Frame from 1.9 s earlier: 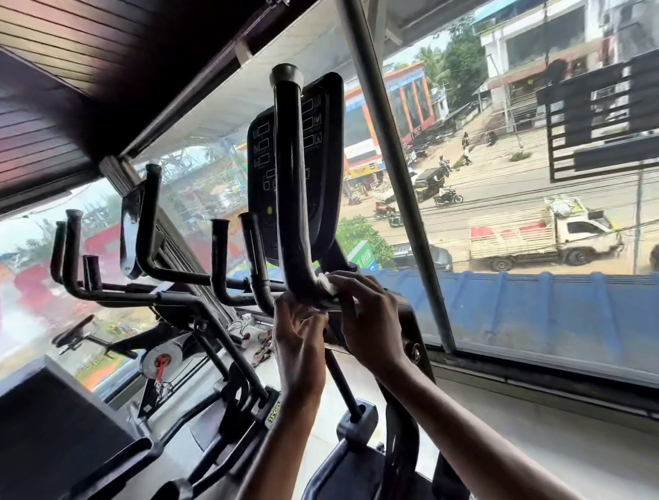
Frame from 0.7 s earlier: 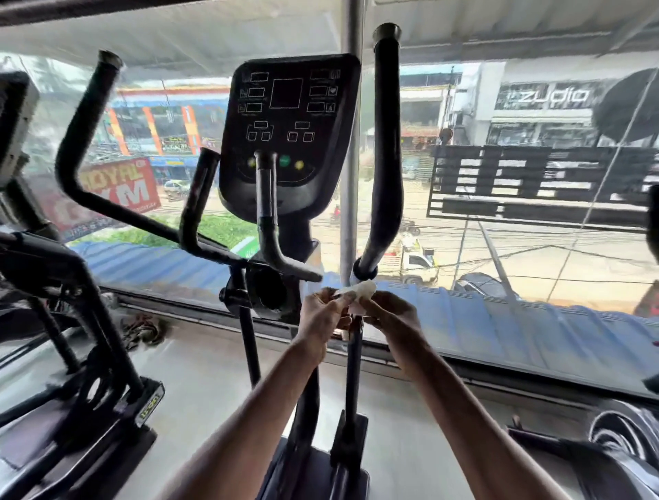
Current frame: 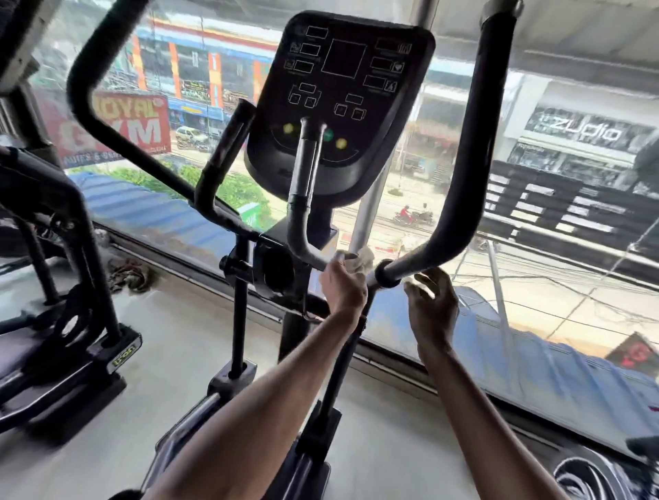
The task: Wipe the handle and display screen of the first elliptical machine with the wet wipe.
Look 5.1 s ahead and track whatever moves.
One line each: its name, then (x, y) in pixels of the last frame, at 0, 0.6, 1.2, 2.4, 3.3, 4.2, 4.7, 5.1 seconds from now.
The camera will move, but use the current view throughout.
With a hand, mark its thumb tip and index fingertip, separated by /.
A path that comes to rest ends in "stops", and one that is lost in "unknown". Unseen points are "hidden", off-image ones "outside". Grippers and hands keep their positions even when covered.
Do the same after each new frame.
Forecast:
white wet wipe: (357, 262) (383, 261) (386, 267) (431, 250) (387, 269) (417, 259) (446, 230) (447, 220)
left hand: (362, 268)/(358, 259) (377, 271)/(383, 255) (384, 280)/(385, 260) (412, 273)/(415, 252) (384, 266)/(383, 260) (411, 273)/(409, 257) (429, 242)/(433, 223) (414, 245)/(433, 217)
right hand: (410, 286)/(420, 268) (417, 291)/(415, 274) (420, 294)/(416, 275) (456, 254)/(450, 250) (457, 254)/(450, 251) (454, 251)/(446, 249) (466, 242)/(479, 213) (461, 219)/(464, 206)

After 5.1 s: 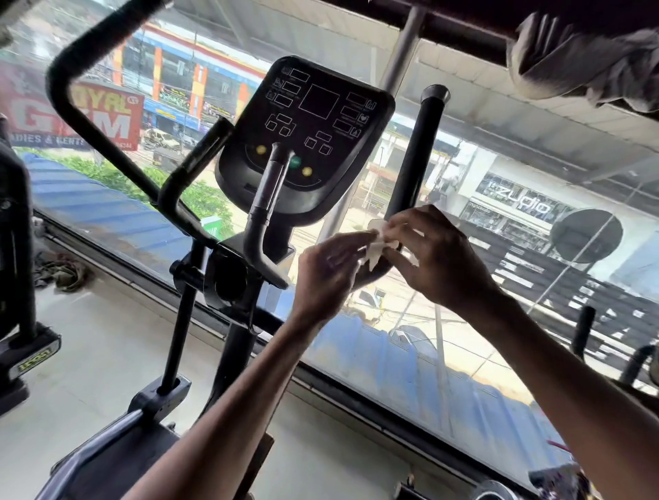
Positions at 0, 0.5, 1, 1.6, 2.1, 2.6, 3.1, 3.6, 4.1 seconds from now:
white wet wipe: (377, 243) (366, 237) (377, 215) (408, 115) (417, 102) (372, 231) (363, 244) hidden hidden
left hand: (349, 261)/(366, 240) (351, 277)/(363, 255) (367, 255)/(372, 236) (374, 232)/(384, 222) (374, 228)/(385, 220) (358, 260)/(374, 245) (346, 292)/(351, 269) (338, 295)/(352, 274) (325, 298)/(330, 273)
right hand: (387, 243)/(390, 233) (364, 230)/(378, 234) (379, 208)/(383, 211) (409, 125)/(409, 131) (424, 100)/(423, 101) (376, 224)/(380, 228) (381, 243)/(380, 254) (354, 270)/(359, 286) (361, 268)/(363, 276)

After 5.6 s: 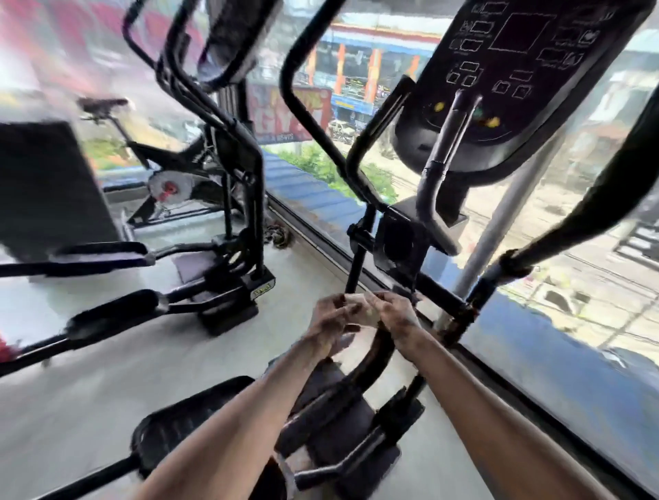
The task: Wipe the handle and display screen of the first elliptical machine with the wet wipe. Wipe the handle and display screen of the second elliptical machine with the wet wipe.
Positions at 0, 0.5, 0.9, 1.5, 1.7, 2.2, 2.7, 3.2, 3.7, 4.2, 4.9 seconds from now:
white wet wipe: (361, 309) (69, 450) hidden hidden hidden hidden hidden hidden outside outside outside
left hand: (361, 308)/(360, 310) (51, 469)/(30, 467) unknown
right hand: (365, 296)/(364, 301) (72, 437)/(70, 437) unknown

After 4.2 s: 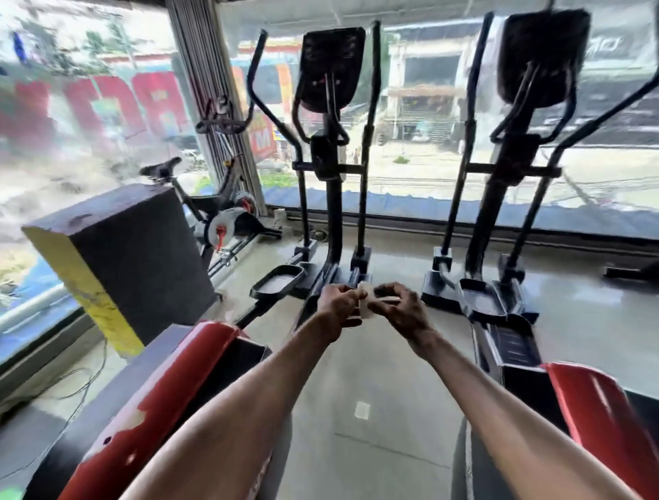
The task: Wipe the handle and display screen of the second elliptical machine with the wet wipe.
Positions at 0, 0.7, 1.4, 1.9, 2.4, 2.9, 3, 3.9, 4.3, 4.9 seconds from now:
white wet wipe: (366, 298) (433, 170) (471, 81) (495, 33) (486, 17) (482, 16) (477, 23) (478, 29) (475, 36) (477, 41)
left hand: (366, 296)/(364, 299) (435, 166)/(435, 167) (460, 77)/(460, 79) (472, 53)/(473, 49) (475, 49)/(477, 44) (475, 51)/(478, 44) (475, 51)/(478, 43) (474, 57)/(476, 53) (473, 59)/(475, 54) (472, 62)/(477, 54)
right hand: (367, 304)/(373, 296) (429, 167)/(434, 169) (470, 80)/(473, 78) (495, 33)/(497, 32) (485, 19)/(486, 19) (485, 18)/(484, 18) (483, 21)/(481, 20) (482, 33)/(481, 30) (482, 33)/(480, 32) (481, 44)/(479, 40)

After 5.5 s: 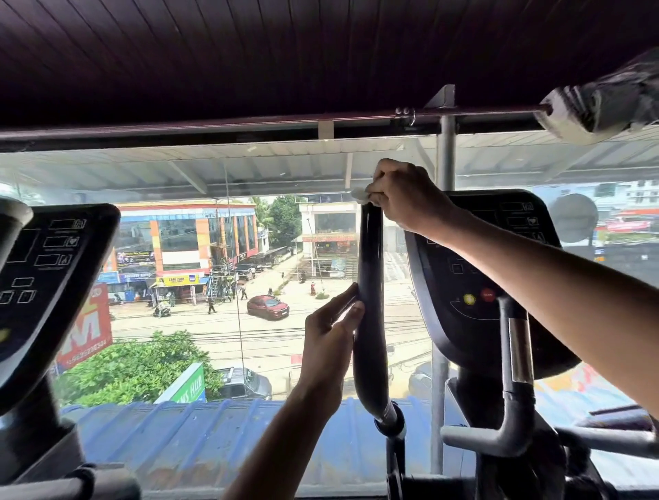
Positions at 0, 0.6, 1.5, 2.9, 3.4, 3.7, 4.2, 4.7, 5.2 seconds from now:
white wet wipe: (361, 194) (352, 195) (367, 215) (361, 290) (355, 290) (353, 315) (349, 311) (350, 304) (352, 336)
left hand: (360, 307)/(363, 287) (362, 306)/(366, 292) (360, 308)/(364, 296) (352, 344)/(368, 332) (353, 345)/(369, 332) (350, 356)/(369, 346) (350, 372)/(371, 357) (352, 376)/(372, 370) (350, 385)/(370, 377)
right hand: (372, 200)/(369, 200) (366, 191)/(363, 188) (378, 226)/(367, 211) (384, 301)/(365, 288) (363, 292)/(356, 290) (360, 320)/(356, 322) (357, 301)/(355, 306) (361, 307)/(354, 312) (366, 355)/(359, 351)

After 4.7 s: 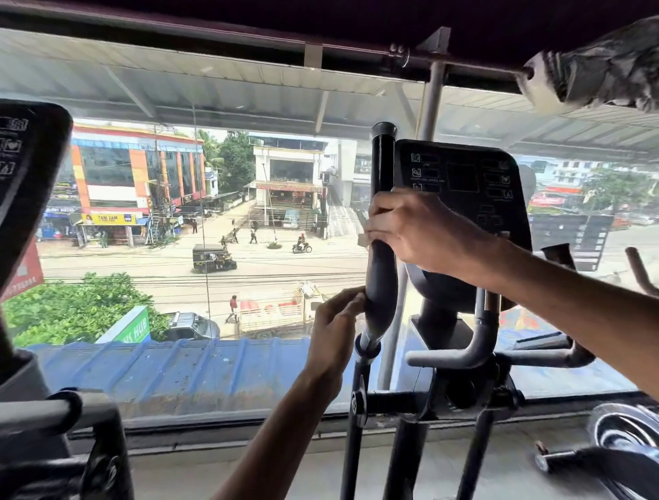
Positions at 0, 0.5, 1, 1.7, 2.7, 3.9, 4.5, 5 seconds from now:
white wet wipe: (364, 235) (370, 263) (378, 243) (379, 263) (384, 337) (374, 345) (382, 340) (381, 348)
left hand: (362, 301)/(382, 295) (360, 308)/(379, 301) (361, 306)/(378, 290) (352, 319)/(378, 297) (352, 293)/(379, 297) (367, 303)/(388, 304) (371, 307)/(390, 307) (372, 306)/(396, 306)
right hand: (374, 239)/(369, 242) (383, 280)/(376, 276) (391, 254)/(385, 246) (389, 284)/(378, 279) (392, 346)/(396, 334) (378, 342)/(372, 341) (375, 348)/(378, 344) (380, 350)/(378, 347)

